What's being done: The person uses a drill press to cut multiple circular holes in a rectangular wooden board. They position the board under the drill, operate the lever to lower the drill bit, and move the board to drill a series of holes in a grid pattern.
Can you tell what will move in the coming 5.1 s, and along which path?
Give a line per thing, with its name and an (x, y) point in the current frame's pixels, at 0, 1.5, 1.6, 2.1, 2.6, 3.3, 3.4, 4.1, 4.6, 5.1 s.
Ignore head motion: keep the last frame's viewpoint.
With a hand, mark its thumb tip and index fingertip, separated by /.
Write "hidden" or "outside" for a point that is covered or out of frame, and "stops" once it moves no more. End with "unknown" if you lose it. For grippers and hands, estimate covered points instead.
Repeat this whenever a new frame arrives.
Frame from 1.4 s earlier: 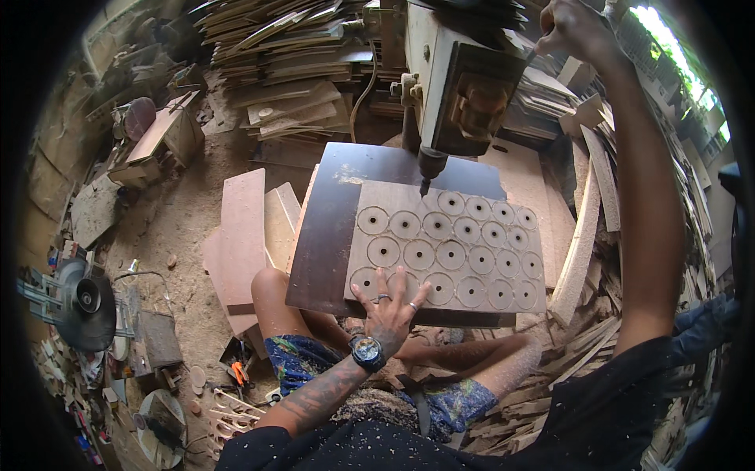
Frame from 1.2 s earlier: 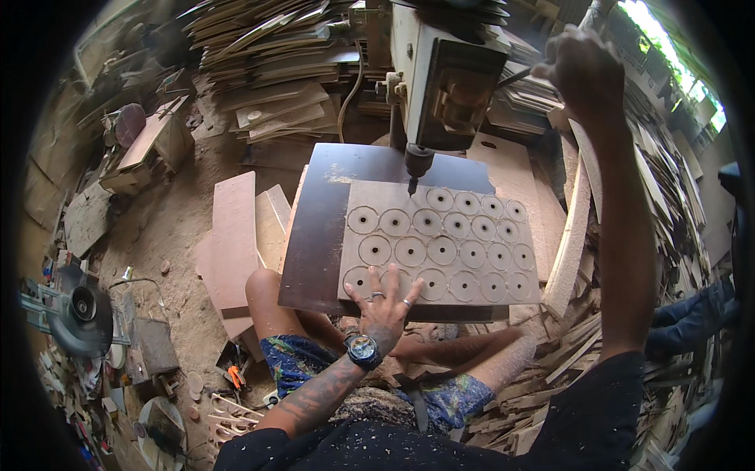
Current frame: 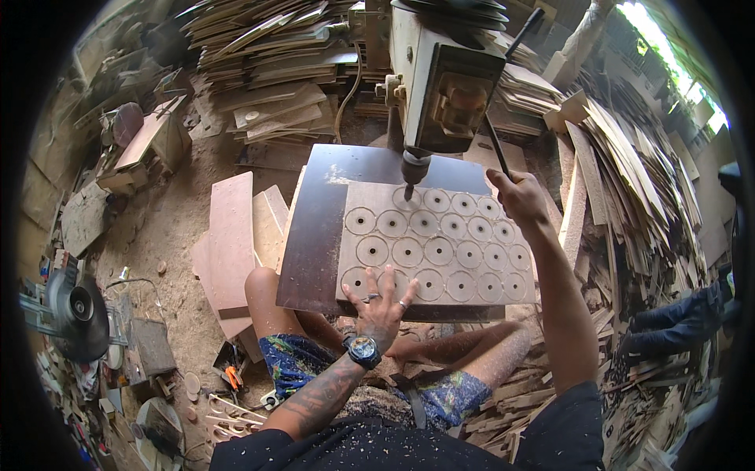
rectangular plywood board with circular cuts: (438, 245) (435, 247) (435, 246) (437, 245) (443, 246) (458, 249) stops
black drill press feed lever: (495, 144) (486, 164) (485, 163) (519, 148) (510, 46) (511, 46) (511, 46) (519, 102) (501, 125) (496, 142)
left hand: (389, 307)/(414, 282) (391, 312)/(415, 289) (391, 312)/(415, 288) (398, 309)/(415, 282) (394, 308)/(423, 284) (415, 314)/(446, 286) (416, 314)/(447, 286) (421, 314)/(445, 283) (428, 314)/(445, 282) (440, 322)/(442, 281)
right hand: (488, 169)/(495, 192) (477, 169)/(479, 188) (476, 169)/(478, 187) (516, 164)/(526, 166) (519, 36)/(527, 23) (519, 35)/(526, 23) (519, 35)/(526, 23) (541, 109)/(560, 101) (516, 150)/(523, 154) (486, 168)/(499, 194)

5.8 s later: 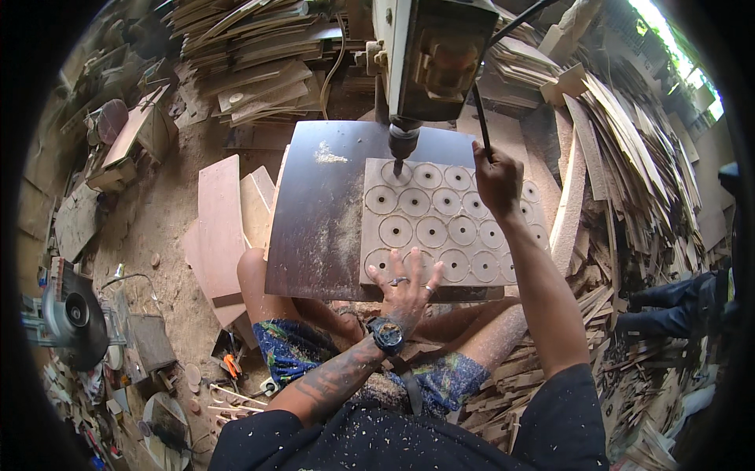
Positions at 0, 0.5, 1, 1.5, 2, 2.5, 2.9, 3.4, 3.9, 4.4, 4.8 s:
rectangular plywood board with circular cuts: (455, 224) (453, 226) (453, 224) (456, 223) (423, 252) (304, 315) (228, 284) (194, 220) (294, 250) (408, 264) (419, 264)
black drill press feed lever: (483, 120) (481, 129) (480, 127) (510, 75) (497, 6) (500, 6) (499, 11) (501, 8) (496, 8) (497, 8) (502, 10)
left hand: (418, 290)/(440, 263) (419, 293)/(441, 267) (421, 291)/(440, 265) (419, 292)/(439, 260) (361, 321)/(394, 298) (213, 369)/(226, 353) (129, 347)/(132, 324) (117, 231)/(118, 232) (227, 270)/(219, 253) (351, 310)/(331, 278) (364, 304)/(347, 271)
right hand: (474, 142)/(477, 162) (471, 141)/(474, 158) (470, 142)/(472, 160) (542, 76)/(556, 76) (506, 2)/outside stops

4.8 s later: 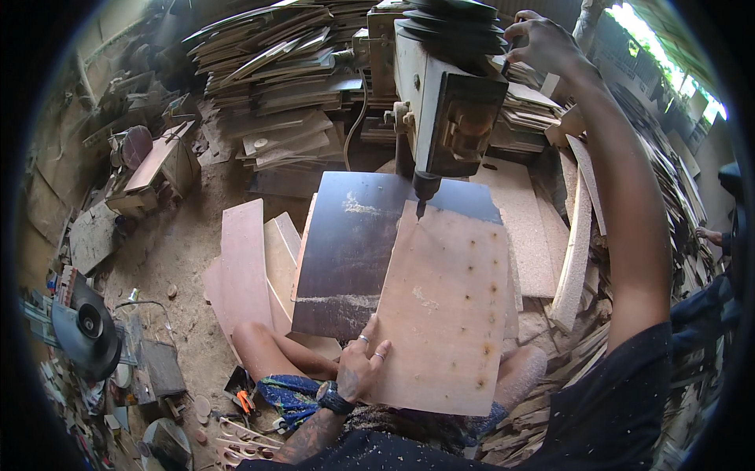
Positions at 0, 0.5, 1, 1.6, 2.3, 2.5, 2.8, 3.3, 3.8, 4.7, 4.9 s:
rectangular plywood board with circular cuts: (439, 306) (439, 307) (439, 308) (442, 308) (441, 308) (441, 307) (440, 308) (424, 312) (324, 305) (392, 316) (411, 315)
black drill press feed lever: (507, 65) (523, 91) (518, 127) (514, 149) (511, 157) (511, 157) (512, 155) (518, 60) (527, 56) (521, 57) (517, 60)
left hand: (387, 344)/(371, 314) (391, 343)/(378, 313) (388, 341)/(376, 313) (388, 342)/(375, 314) (389, 343)/(376, 315) (389, 343)/(376, 315) (389, 343)/(376, 315) (366, 350)/(350, 323) (284, 359)/(260, 343) (338, 360)/(319, 337) (356, 354)/(339, 329)
right hand: (514, 57)/(510, 36) (536, 69)/(542, 45) (575, 95)/(567, 127) (573, 155)/(556, 183) (565, 182)/(545, 202) (562, 185)/(542, 205) (567, 175)/(546, 200) (509, 16)/(508, 34) (513, 15)/(514, 34) (508, 17)/(507, 33) (506, 19)/(510, 32)

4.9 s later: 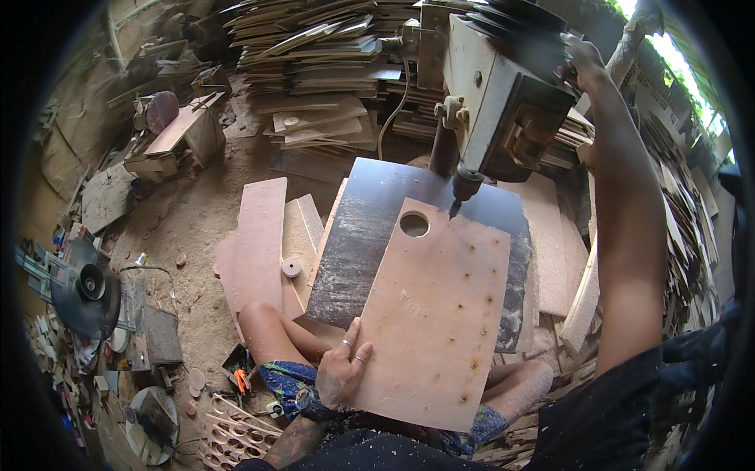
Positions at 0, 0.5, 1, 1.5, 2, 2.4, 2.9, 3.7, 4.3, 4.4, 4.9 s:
rectangular plywood board with circular cuts: (431, 313) (435, 317) (434, 318) (435, 316) (433, 314) (433, 313) (434, 313) (434, 314) (355, 301) (324, 293) (342, 296)
black drill press feed lever: (564, 73) (588, 108) (574, 165) (566, 167) (561, 170) (559, 175) (555, 181) (578, 143) (576, 69) stops
left hand: (369, 346)/(354, 318) (375, 348)/(365, 317) (376, 348)/(369, 319) (376, 348)/(368, 318) (376, 347)/(367, 318) (377, 347)/(368, 318) (378, 348)/(368, 318) (377, 348)/(368, 321) (304, 350)/(284, 332) (289, 351)/(263, 334) (304, 348)/(274, 329)
right hand: (558, 31)/(560, 45) (607, 66)/(599, 75) (632, 162)/(611, 189) (623, 190)/(597, 197) (616, 203)/(588, 206) (609, 212)/(581, 212) (599, 224)/(573, 216) (611, 118)/(606, 121) (566, 35)/(565, 48) stops

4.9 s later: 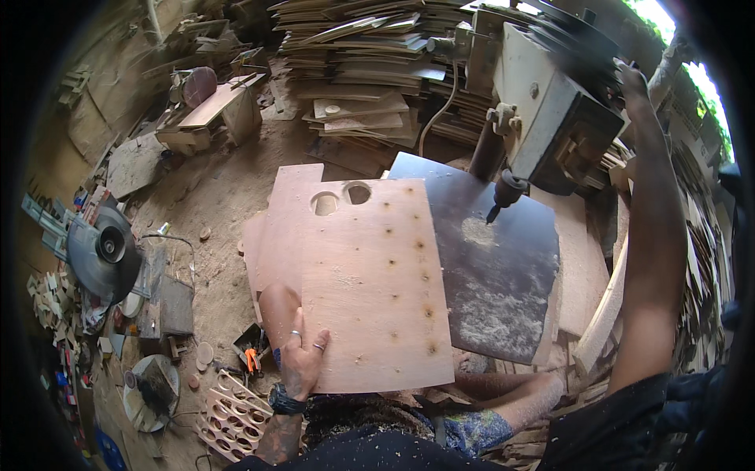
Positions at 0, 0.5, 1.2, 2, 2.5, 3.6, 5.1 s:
rectangular plywood board with circular cuts: (373, 284) (427, 295) (419, 300) (421, 300) (422, 301) (421, 301) (326, 281)
black drill press feed lever: (615, 89) (609, 92) (614, 96) (602, 170) (595, 179) (586, 189) (615, 91)
left hand: (328, 331)/(298, 309) (370, 332)/(348, 304) (359, 337)/(336, 307) (381, 360)/(352, 307) (382, 360)/(352, 310) (382, 359)/(352, 310) (307, 351)/(263, 331)
right hand: (611, 55)/(609, 67) (602, 51)/(601, 65) (612, 58)/(609, 70) (653, 183)/(627, 189) (643, 209)/(619, 205) (619, 235)/(601, 224) (606, 56)/(603, 67)

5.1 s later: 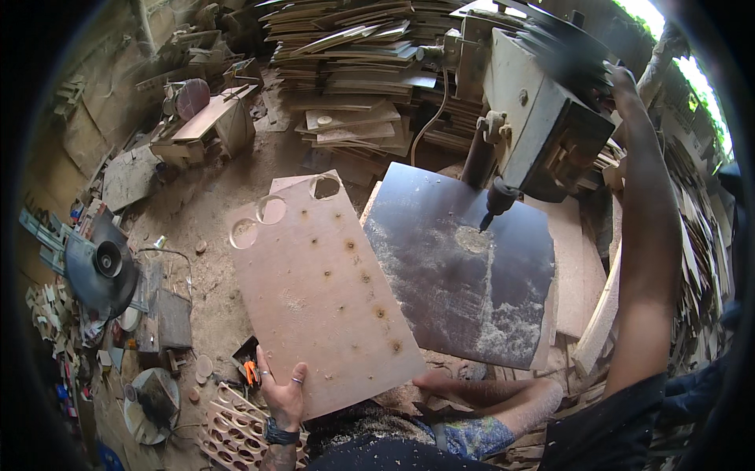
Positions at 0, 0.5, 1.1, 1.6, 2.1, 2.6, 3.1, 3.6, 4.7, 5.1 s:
rectangular plywood board with circular cuts: (321, 294) (433, 306) (445, 299) (446, 300) (447, 300) (446, 300) (444, 299) (355, 280) (387, 290) (426, 288)
black drill press feed lever: (606, 92) (599, 89) (609, 112) (593, 178) (587, 187) (583, 192) (607, 136) (607, 92) stops
left hand: (305, 365)/(260, 345) (386, 356)/(351, 315) (400, 342)/(369, 305) (399, 339)/(367, 305) (400, 340)/(368, 306) (399, 339)/(368, 305) (397, 336)/(368, 305) (311, 329)/(279, 307) (372, 368)/(332, 335) (349, 316)/(337, 277)
right hand: (597, 56)/(594, 68) (596, 59)/(594, 72) (623, 74)/(612, 86) (642, 191)/(620, 188) (632, 218)/(607, 211) (622, 231)/(599, 222) (636, 95)/(621, 103) (599, 57)/(596, 71) (599, 58)/(598, 66) (597, 56)/(596, 64)

